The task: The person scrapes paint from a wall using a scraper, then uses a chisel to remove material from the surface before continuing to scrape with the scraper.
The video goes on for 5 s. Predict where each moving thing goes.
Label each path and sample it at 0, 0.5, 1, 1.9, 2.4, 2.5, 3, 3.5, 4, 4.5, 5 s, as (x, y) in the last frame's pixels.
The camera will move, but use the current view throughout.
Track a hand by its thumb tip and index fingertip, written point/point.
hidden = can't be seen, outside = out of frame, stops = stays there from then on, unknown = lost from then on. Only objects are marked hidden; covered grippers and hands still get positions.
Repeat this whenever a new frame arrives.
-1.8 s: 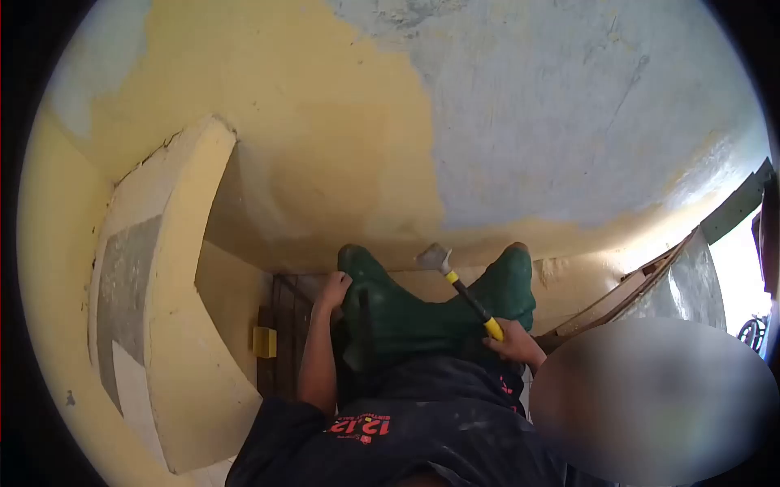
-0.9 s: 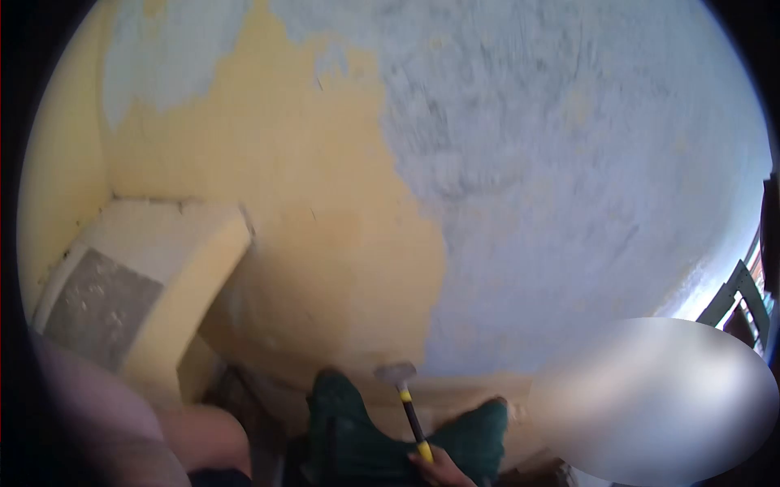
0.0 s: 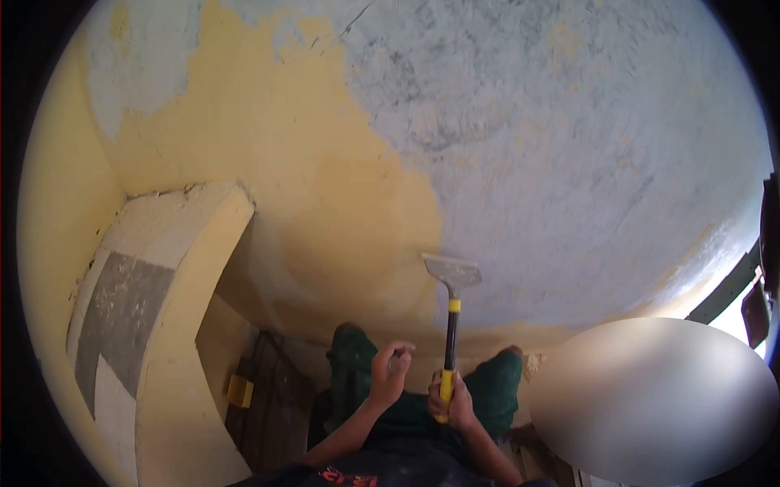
metal scraper with black and yellow handle: (452, 326) (465, 305) (464, 299) (470, 280) (471, 284) (475, 274) (470, 279) (406, 333) (408, 322) (419, 310) (416, 298)
left hand: (407, 353)/(412, 351) (468, 321)/(468, 311) (475, 333)/(482, 319) (472, 312)/(481, 303) (472, 310)/(481, 304) (471, 307)/(482, 300) (469, 305)/(479, 301) (431, 347)/(422, 345) (426, 342)/(417, 328) (433, 322)/(422, 314) (431, 310)/(419, 302)
right hand: (459, 371)/(434, 384) (474, 351)/(452, 370) (465, 357)/(441, 371) (469, 349)/(446, 363) (470, 346)/(449, 360) (472, 345)/(450, 358) (471, 344)/(450, 359) (413, 389)/(415, 389) (421, 375)/(401, 381) (424, 359)/(424, 367) (418, 341)/(412, 349)

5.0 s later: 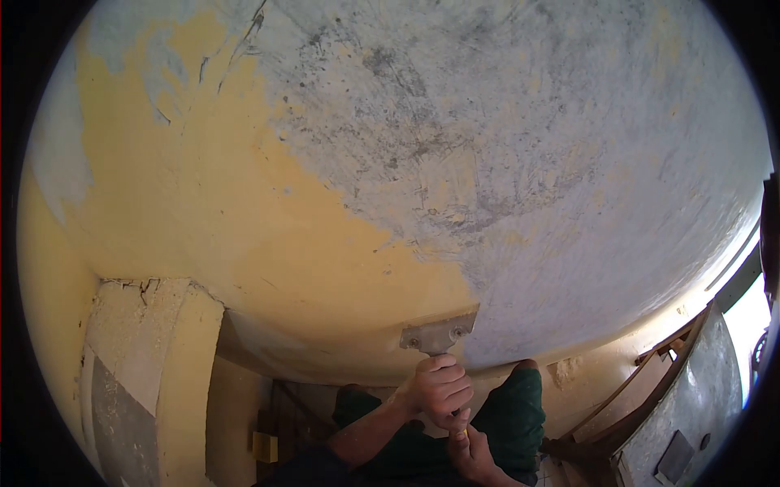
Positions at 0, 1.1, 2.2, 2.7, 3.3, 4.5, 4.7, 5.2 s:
metal scraper with black and yellow handle: (447, 384) (447, 389) (448, 368) (450, 392) (448, 394) (448, 396) (444, 384) (430, 377)
left hand: (471, 406)/(454, 395) (474, 408)/(461, 398) (486, 397)/(465, 385) (484, 408)/(468, 401) (487, 414)/(470, 404) (483, 415)/(464, 407) (479, 403)/(460, 394) (474, 405)/(451, 393)
right hand: (456, 431)/(449, 430) (473, 436)/(460, 431) (475, 427)/(475, 428) (478, 437)/(476, 437) (480, 440)/(475, 435) (477, 446)/(472, 442) (471, 434)/(468, 431) (473, 437)/(463, 429)

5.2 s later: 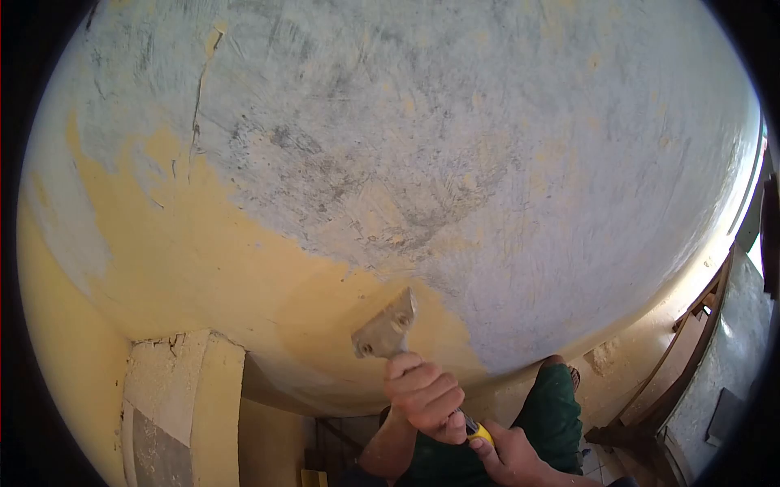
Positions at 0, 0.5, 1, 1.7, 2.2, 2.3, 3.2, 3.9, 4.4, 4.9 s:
metal scraper with black and yellow handle: (425, 386) (454, 397) (433, 378) (452, 395) (422, 367) (425, 380) (459, 444) (478, 402) (458, 404) (450, 390)
left hand: (465, 408)/(445, 399) (482, 413)/(468, 408) (471, 395)/(448, 390) (482, 413)/(467, 406) (465, 387)/(442, 383) (466, 403)/(446, 399) outside (448, 453)/(453, 444) (467, 433)/(475, 412) (472, 421)/(460, 402)
right hand: (476, 440)/(476, 433) (489, 446)/(488, 442) (475, 433)/(477, 429) (489, 445)/(488, 441) (477, 425)/(483, 419) (474, 437)/(485, 436) (498, 469)/(508, 471) (506, 449)/(501, 457) (493, 449)/(486, 451) (486, 444)/(477, 437)

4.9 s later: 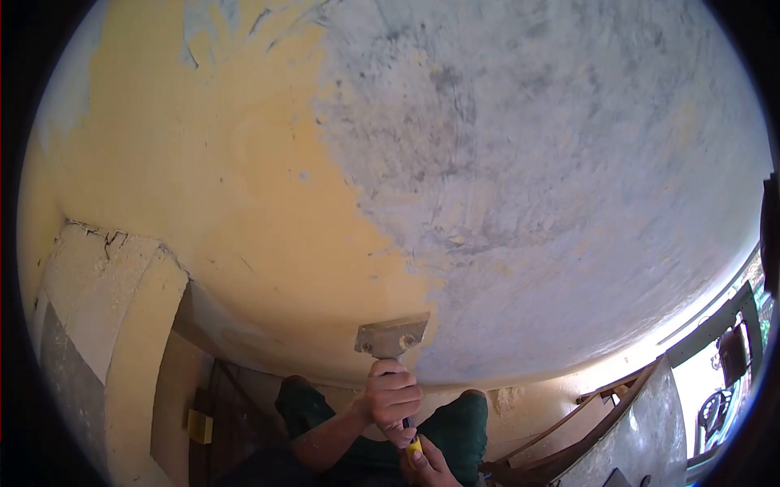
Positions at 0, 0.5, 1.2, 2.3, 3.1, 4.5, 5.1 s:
metal scraper with black and yellow handle: (397, 390) (408, 391) (406, 361) (406, 383) (410, 385) (399, 385) (404, 354)
left hand: (423, 427)/(408, 405) (423, 423)/(411, 407) (433, 416)/(409, 401) (426, 416)/(408, 405) (434, 419)/(416, 407) (420, 435)/(409, 403) (419, 401)/(405, 376)
right hand: (418, 450)/(405, 440) (416, 450)/(406, 446) (427, 444)/(415, 452) (416, 446)/(405, 449) (434, 454)/(419, 456) (420, 456)/(409, 463) (420, 441)/(405, 441)

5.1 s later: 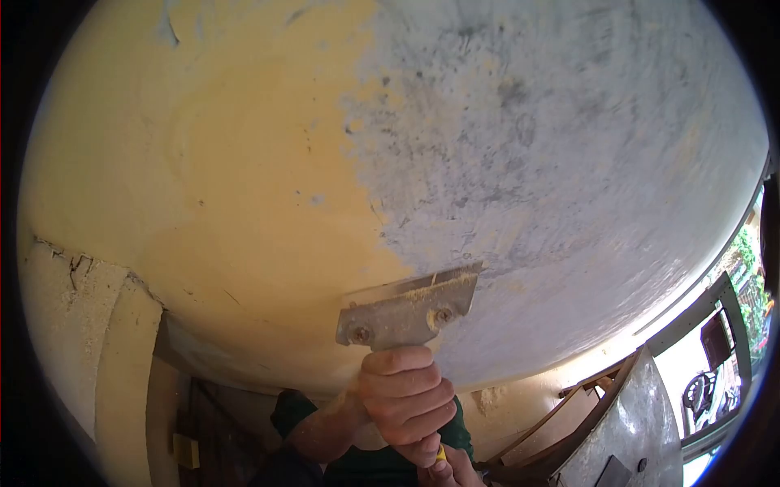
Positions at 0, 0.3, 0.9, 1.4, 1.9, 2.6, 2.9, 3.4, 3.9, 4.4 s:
metal scraper with black and yellow handle: (414, 380) (412, 412) (400, 386) (404, 420) (396, 401) (392, 431) (398, 421) (394, 378) (392, 432) (389, 410)
left hand: (447, 430)/(424, 405) (439, 455)/(417, 432) (438, 427)/(415, 409) (442, 454)/(417, 438) (436, 435)/(410, 418) (422, 458)/(406, 445) (439, 445)/(419, 430) (464, 419)/(428, 399) (431, 452)/(407, 441) (420, 431)/(403, 421)
right hand: (442, 463)/(419, 462) (429, 478)/(402, 470) (433, 463)/(417, 468) (441, 481)/outside (441, 464)/(421, 482) (429, 485)/outside (438, 472)/(418, 482) (438, 448)/(424, 471) (432, 479)/(414, 486) (419, 465)/(404, 474)

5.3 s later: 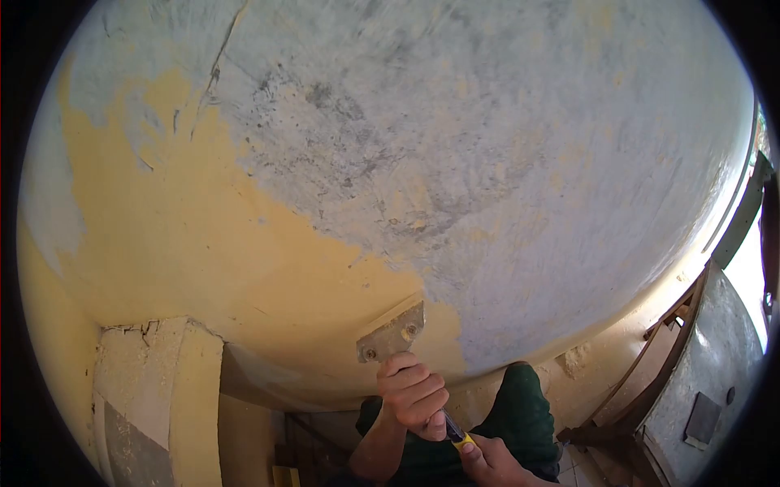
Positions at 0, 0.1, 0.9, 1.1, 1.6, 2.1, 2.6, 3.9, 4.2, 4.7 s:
metal scraper with black and yellow handle: (417, 387) (414, 384) (432, 407) (445, 408) (438, 390) (415, 382) (453, 400) (442, 409) (434, 399) (423, 384)
left hand: (448, 408)/(432, 399) (445, 402)/(430, 393) (463, 426)/(448, 418) (473, 419)/(461, 414) (471, 395)/(456, 393) (458, 401)/(434, 388) (486, 412)/(471, 406) (470, 423)/(453, 418) (462, 420)/(445, 411) (454, 410)/(438, 396)
right hand: (470, 444)/(466, 457) (466, 438)/(462, 453) (479, 456)/(472, 471) (482, 452)/(481, 467) (480, 427)/(479, 442) (472, 434)/(473, 443) (492, 444)/(488, 463) (485, 456)/(478, 465) (479, 450)/(471, 459) (476, 440)/(469, 453)

